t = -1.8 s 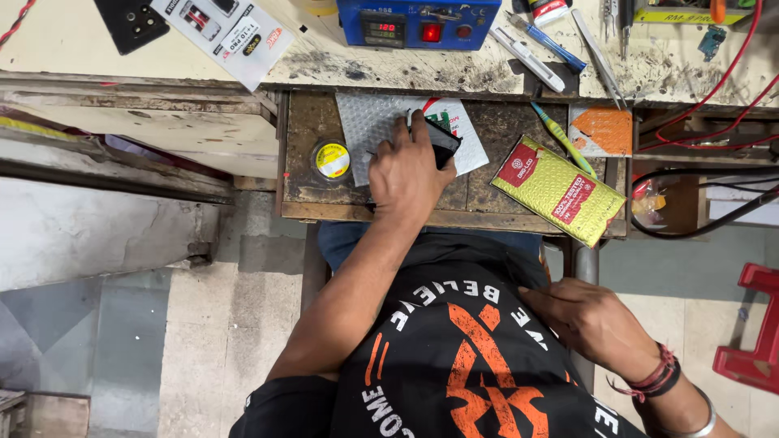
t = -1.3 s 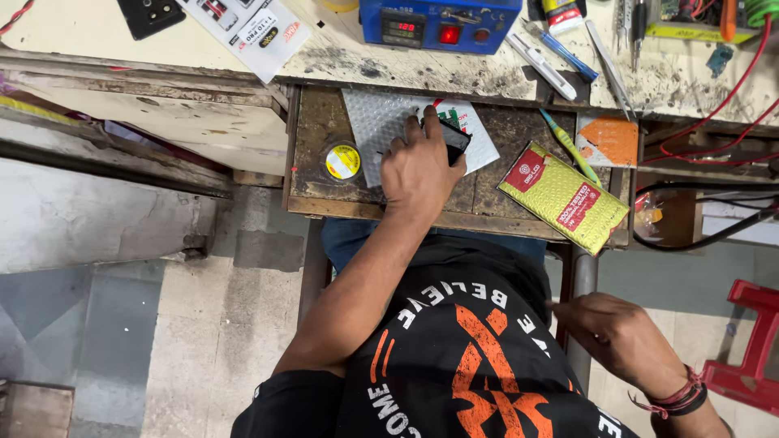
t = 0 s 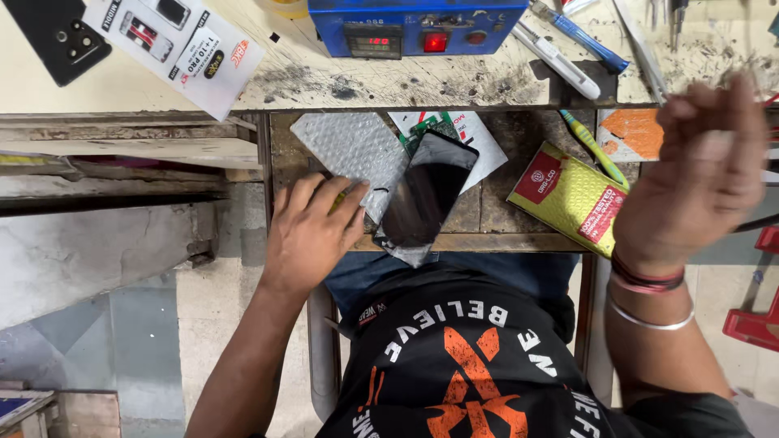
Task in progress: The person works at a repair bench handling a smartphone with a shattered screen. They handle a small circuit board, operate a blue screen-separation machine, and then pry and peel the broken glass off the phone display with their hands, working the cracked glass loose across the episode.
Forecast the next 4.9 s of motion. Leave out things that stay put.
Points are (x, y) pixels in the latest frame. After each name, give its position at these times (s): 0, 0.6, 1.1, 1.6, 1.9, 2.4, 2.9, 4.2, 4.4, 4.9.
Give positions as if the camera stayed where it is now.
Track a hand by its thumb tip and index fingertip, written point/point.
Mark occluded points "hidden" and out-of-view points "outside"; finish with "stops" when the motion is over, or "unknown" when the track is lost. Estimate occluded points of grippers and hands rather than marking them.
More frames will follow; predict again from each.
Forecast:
smartphone with shattered screen: (427, 195) (427, 195) (425, 189) (415, 188) (411, 189) (413, 190) (412, 190) (421, 191) stops
small yellow wire spool: (340, 201) (350, 224) (365, 245) (363, 249) (357, 250) hidden hidden (357, 263) stops
left hand: (360, 213)/(364, 184) (381, 254)/(376, 190) (395, 263)/(383, 197) (395, 255)/(381, 203) (392, 251)/(376, 208) (397, 253)/(380, 228) (398, 255)/(380, 237) (404, 261)/(363, 250) stops
right hand: (668, 141)/(674, 116) (506, 219)/(511, 207) (448, 249)/(469, 200) (476, 230)/(493, 185) (470, 230)/(488, 178) (440, 254)/(459, 178) (435, 265)/(458, 171) (440, 262)/(456, 186) stops

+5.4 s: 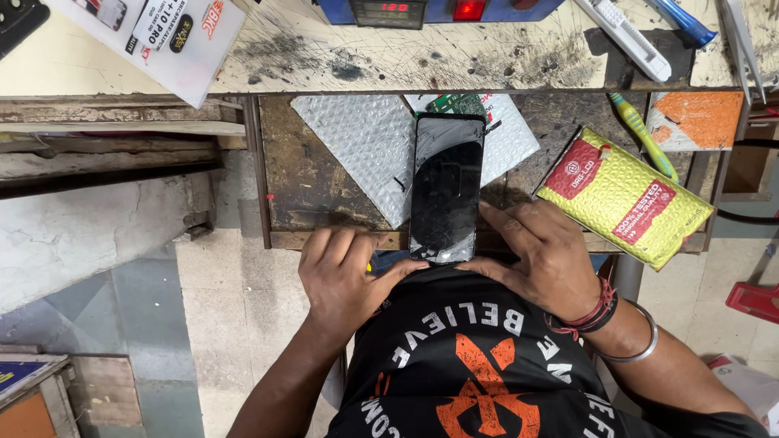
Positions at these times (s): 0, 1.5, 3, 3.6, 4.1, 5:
left hand: (425, 268)/(372, 250) (435, 274)/(395, 202) (426, 267)/(413, 224) (433, 266)/(415, 237) (441, 266)/(412, 244) (431, 261)/(396, 225)
right hand: (470, 268)/(484, 205) (486, 269)/(498, 248) (480, 269)/(519, 241) (472, 279)/(504, 227) (471, 277)/(499, 227) (480, 272)/(500, 246)

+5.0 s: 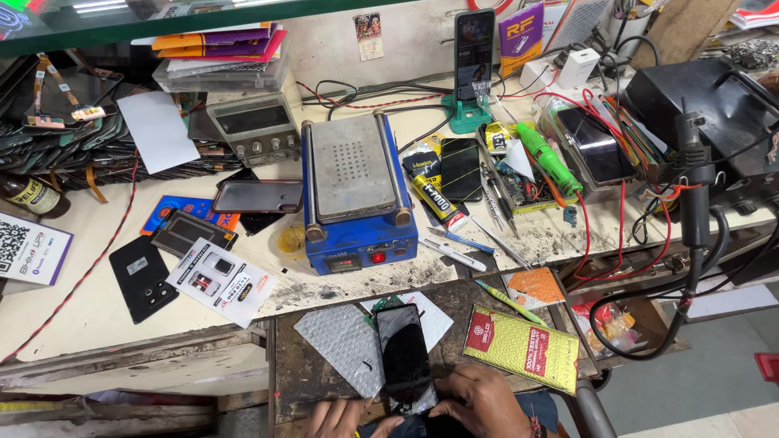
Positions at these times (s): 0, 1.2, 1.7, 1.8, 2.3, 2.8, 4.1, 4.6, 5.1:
left hand: (399, 416)/(370, 394) (406, 420)/(369, 387) (409, 422)/(369, 384) (409, 422)/(371, 384) (409, 420)/(380, 370) (402, 417)/(384, 384) (393, 414)/(377, 408) (393, 413)/(376, 414) (404, 410)/(384, 412)
right hand: (435, 416)/(443, 390) (434, 414)/(453, 407) (438, 417)/(458, 409) (438, 417)/(460, 410) (440, 420)/(465, 406) (442, 419)/(465, 396) (431, 418)/(453, 386) stops

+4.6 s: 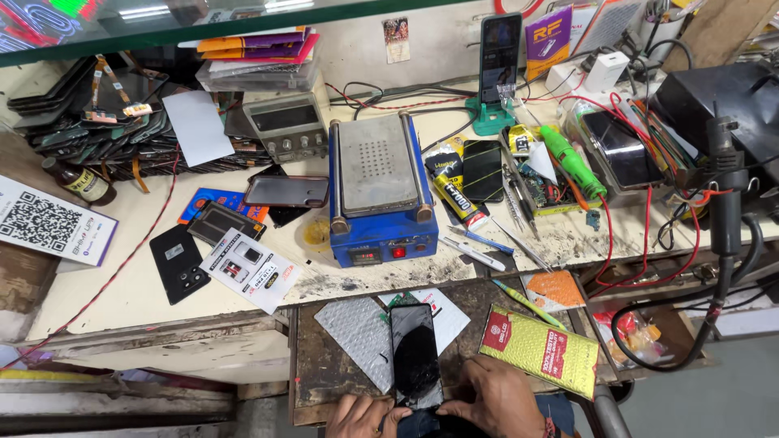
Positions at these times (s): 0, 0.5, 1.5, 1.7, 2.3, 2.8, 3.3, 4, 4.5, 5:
left hand: (408, 403)/(392, 404) (419, 401)/(399, 402) (413, 405)/(381, 411) (412, 405)/(378, 412) (413, 402)/(380, 404) (418, 405)/(385, 395) (390, 391)/(376, 378) (359, 381)/(360, 362) (338, 375)/(369, 353) (335, 374)/(364, 351)
right hand: (443, 414)/(467, 383) (441, 411)/(465, 381) (448, 404)/(462, 389) (449, 404)/(462, 389) (448, 400)/(466, 394) (451, 404)/(469, 387) (480, 365)/(478, 355) (495, 334)/(497, 328) (505, 325)/(510, 320) (503, 321)/(510, 318)

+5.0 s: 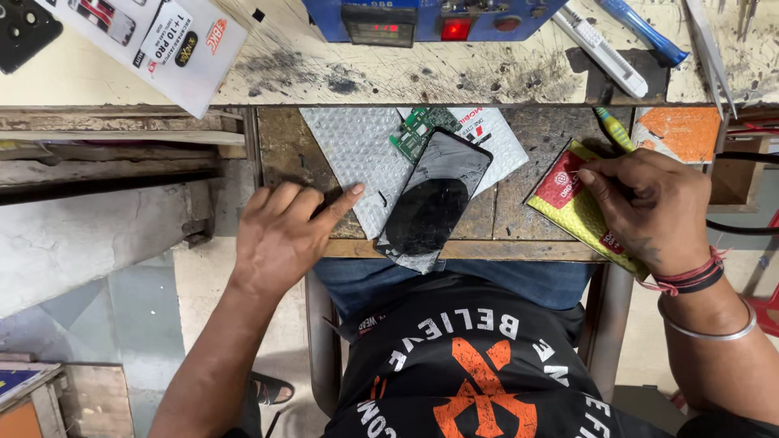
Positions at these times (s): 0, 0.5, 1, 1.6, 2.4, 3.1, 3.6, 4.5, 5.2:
smartphone with shattered screen: (435, 200) (435, 200) (435, 200) (435, 200) (454, 200) (452, 197) (455, 197) (438, 192) (448, 202)
left hand: (318, 215)/(362, 191) (358, 234)/(359, 193) (369, 238)/(375, 199) (394, 271)/(381, 217) (414, 267)/(380, 220) (415, 269)/(378, 225) (421, 267)/(380, 222) (412, 269)/(375, 232) (413, 274)/(374, 233)
right hand: (584, 175)/(598, 172) (585, 178)/(598, 172) (592, 189)/(575, 147) (499, 224)/(514, 181) (455, 294)/(504, 176) (456, 274)/(493, 187) (462, 273)/(497, 196) (531, 227)/(529, 208) (575, 235)/(550, 206)

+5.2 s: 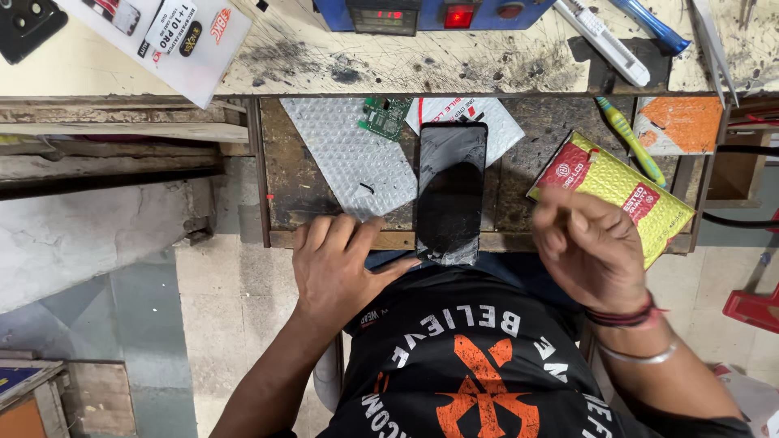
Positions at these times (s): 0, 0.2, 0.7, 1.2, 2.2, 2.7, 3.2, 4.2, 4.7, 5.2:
left hand: (415, 265)/(377, 224) (417, 266)/(378, 223) (412, 261)/(367, 220) (416, 273)/(376, 221) (427, 271)/(395, 221) (428, 269)/(400, 218) (435, 272)/(406, 205) (435, 270)/(415, 218) (421, 262)/(412, 220) (421, 260)/(407, 231)
right hand: (577, 224)/(552, 196) (513, 196)/(524, 147) (474, 280)/(495, 177) (470, 275)/(497, 178) (471, 266)/(497, 194) (474, 267)/(496, 210) (478, 268)/(498, 225) (479, 273)/(510, 233) (470, 273)/(504, 224) (465, 272)/(504, 215)

